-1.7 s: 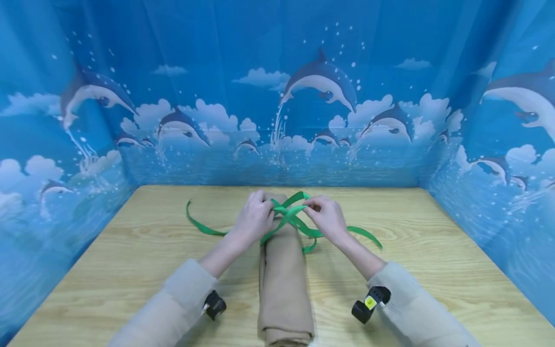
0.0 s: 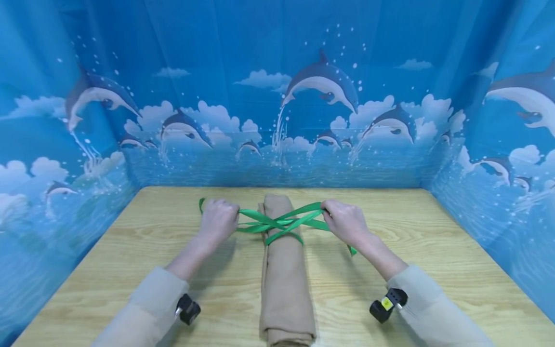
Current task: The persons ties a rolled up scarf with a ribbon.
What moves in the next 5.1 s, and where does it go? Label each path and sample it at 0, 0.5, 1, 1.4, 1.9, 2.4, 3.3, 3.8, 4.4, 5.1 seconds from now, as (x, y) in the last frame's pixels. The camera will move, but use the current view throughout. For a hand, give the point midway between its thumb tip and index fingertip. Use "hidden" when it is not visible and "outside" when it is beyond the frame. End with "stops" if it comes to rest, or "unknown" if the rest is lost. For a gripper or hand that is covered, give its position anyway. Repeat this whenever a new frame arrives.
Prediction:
green ribbon: (283, 225) (281, 226) (281, 228) (282, 229) (282, 230) (283, 229) (283, 235) stops
left hand: (232, 214) (220, 217) (209, 216) (199, 216) (191, 216) (183, 215) (164, 215) (149, 223) (146, 229) (142, 231)
right hand: (322, 210) (330, 213) (339, 212) (348, 211) (360, 213) (372, 212) (390, 209) (400, 219) (409, 233) (407, 237)

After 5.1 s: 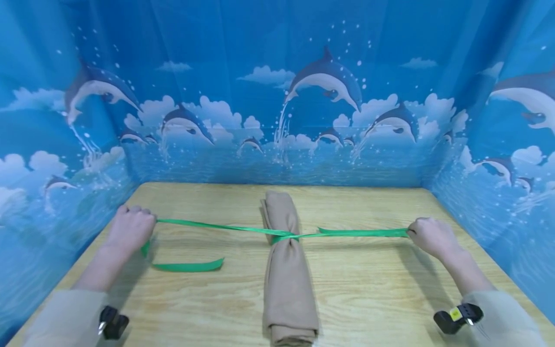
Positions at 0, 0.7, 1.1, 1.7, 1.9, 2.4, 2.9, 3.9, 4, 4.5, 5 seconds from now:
left hand: (143, 228) (133, 233) (139, 234) (128, 234) (129, 235) (139, 236) (141, 243) (196, 219) (203, 217) (236, 218) (253, 233)
right hand: (409, 236) (418, 243) (420, 240) (437, 240) (441, 241) (442, 246) (434, 249) (413, 234) (406, 233) (375, 227) (347, 237)

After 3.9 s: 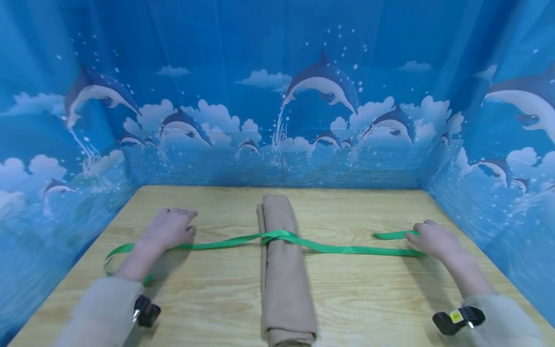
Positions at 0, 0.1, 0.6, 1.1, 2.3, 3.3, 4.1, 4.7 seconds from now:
left hand: (194, 221) (201, 219) (235, 220) (251, 235) (238, 242) (231, 238) (212, 233) (209, 231)
right hand: (411, 235) (404, 235) (373, 228) (345, 238) (323, 255) (334, 241) (370, 238) (371, 230)

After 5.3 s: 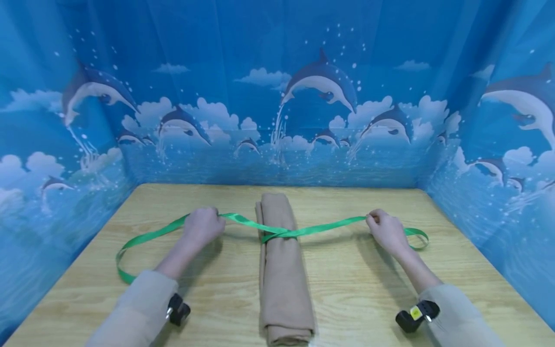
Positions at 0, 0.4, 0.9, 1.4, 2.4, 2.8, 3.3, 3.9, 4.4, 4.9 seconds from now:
left hand: (215, 223) (224, 201) (231, 198) (237, 201) (253, 207) (258, 207) (267, 203) (276, 202) stops
right hand: (368, 214) (365, 205) (360, 200) (343, 201) (313, 212) (302, 214) (289, 219) (284, 207) stops

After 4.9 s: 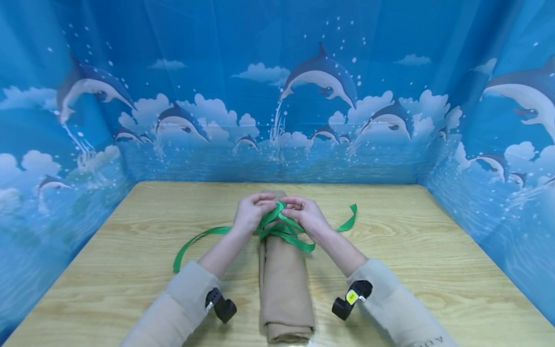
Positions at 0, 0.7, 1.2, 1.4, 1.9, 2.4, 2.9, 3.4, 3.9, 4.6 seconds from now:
right hand: (280, 206) (279, 203) (282, 206) (284, 209) (286, 217) stops

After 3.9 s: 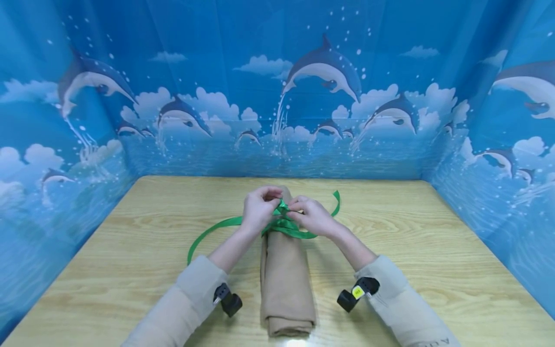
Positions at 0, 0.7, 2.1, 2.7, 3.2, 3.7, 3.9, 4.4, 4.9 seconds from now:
left hand: (280, 196) (280, 196) (279, 193) (276, 198) (276, 199) (274, 198) (273, 198) (269, 200) (260, 202)
right hand: (286, 212) (284, 213) (282, 210) (282, 205) (283, 207) (286, 202) (290, 199) (295, 198) (297, 202)

